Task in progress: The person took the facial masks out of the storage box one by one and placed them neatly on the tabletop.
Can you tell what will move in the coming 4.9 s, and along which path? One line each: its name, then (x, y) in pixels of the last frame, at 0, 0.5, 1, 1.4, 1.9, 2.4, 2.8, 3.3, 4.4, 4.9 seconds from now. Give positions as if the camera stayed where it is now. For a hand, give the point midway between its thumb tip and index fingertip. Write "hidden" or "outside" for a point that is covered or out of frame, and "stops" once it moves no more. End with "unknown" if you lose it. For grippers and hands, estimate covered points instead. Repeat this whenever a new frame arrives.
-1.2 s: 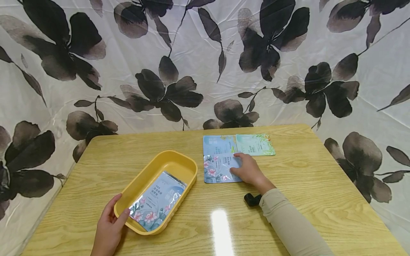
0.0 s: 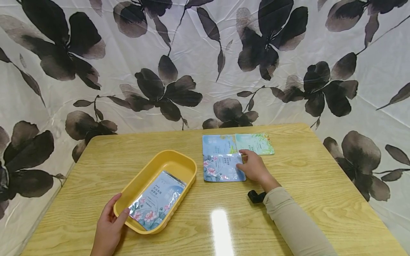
blue floral facial mask packet: (156, 201) (156, 201) (156, 201) (156, 201) (156, 202) (156, 201) (155, 202) (153, 202) (146, 195) (162, 179)
right hand: (231, 157) (221, 154) (186, 162) (164, 177) (160, 183) (161, 183) (158, 184) (152, 189) (151, 189) (166, 173)

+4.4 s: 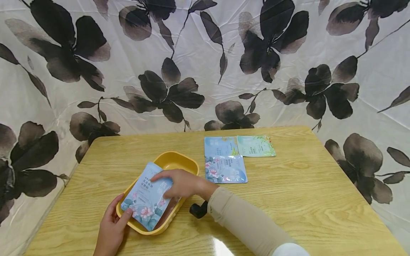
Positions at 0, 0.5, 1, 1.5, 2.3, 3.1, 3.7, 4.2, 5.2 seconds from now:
blue floral facial mask packet: (149, 196) (164, 180) (190, 161) (213, 154) (254, 155) (267, 163) (265, 165) (264, 166) (263, 168)
right hand: (153, 189) (168, 174) (193, 159) (215, 153) (255, 155) (268, 160) (264, 163) (262, 164) (269, 161)

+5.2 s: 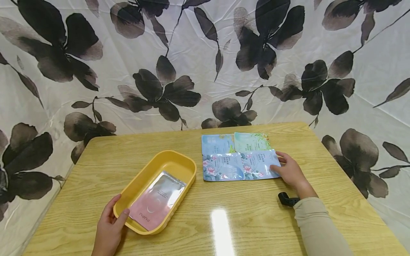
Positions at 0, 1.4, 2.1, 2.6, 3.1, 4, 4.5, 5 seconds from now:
right hand: (266, 158) (207, 157) (160, 176) (159, 179) (161, 180) (158, 182) stops

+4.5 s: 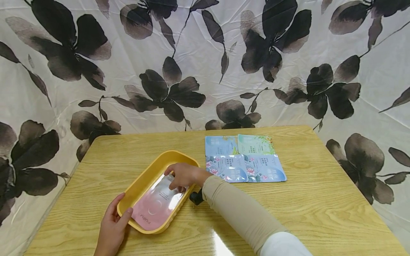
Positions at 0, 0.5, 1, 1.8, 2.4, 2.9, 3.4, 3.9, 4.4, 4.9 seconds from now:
pink and silver facial mask packet: (159, 201) (158, 202) (157, 202) (155, 203) (155, 201) (157, 196) (176, 184) (206, 174) (240, 172) (236, 185)
right hand: (162, 182) (160, 183) (155, 188) (148, 191) (152, 187) (158, 179) (180, 168) (212, 162) (244, 165) (239, 177)

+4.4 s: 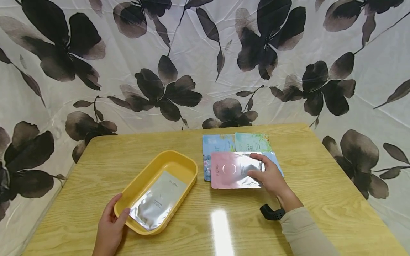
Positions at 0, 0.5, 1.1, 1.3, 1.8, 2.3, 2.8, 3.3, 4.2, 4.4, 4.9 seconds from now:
pink and silver facial mask packet: (237, 171) (233, 183) (227, 189) stops
right hand: (241, 163) (236, 175) (230, 180) (230, 180) (230, 179) (233, 176) (239, 173) (241, 173) (220, 166) (202, 166) (164, 170)

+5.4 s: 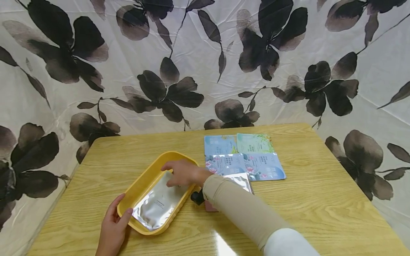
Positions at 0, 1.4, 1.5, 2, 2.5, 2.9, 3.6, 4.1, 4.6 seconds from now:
pale green and silver facial mask packet: (160, 201) (159, 202) (158, 201) (158, 199) (158, 199) (158, 198) (162, 192) (173, 179) (194, 170)
right hand: (159, 177) (157, 184) (156, 183) (154, 184) (153, 188) (155, 187) (161, 177) (175, 167) (196, 159)

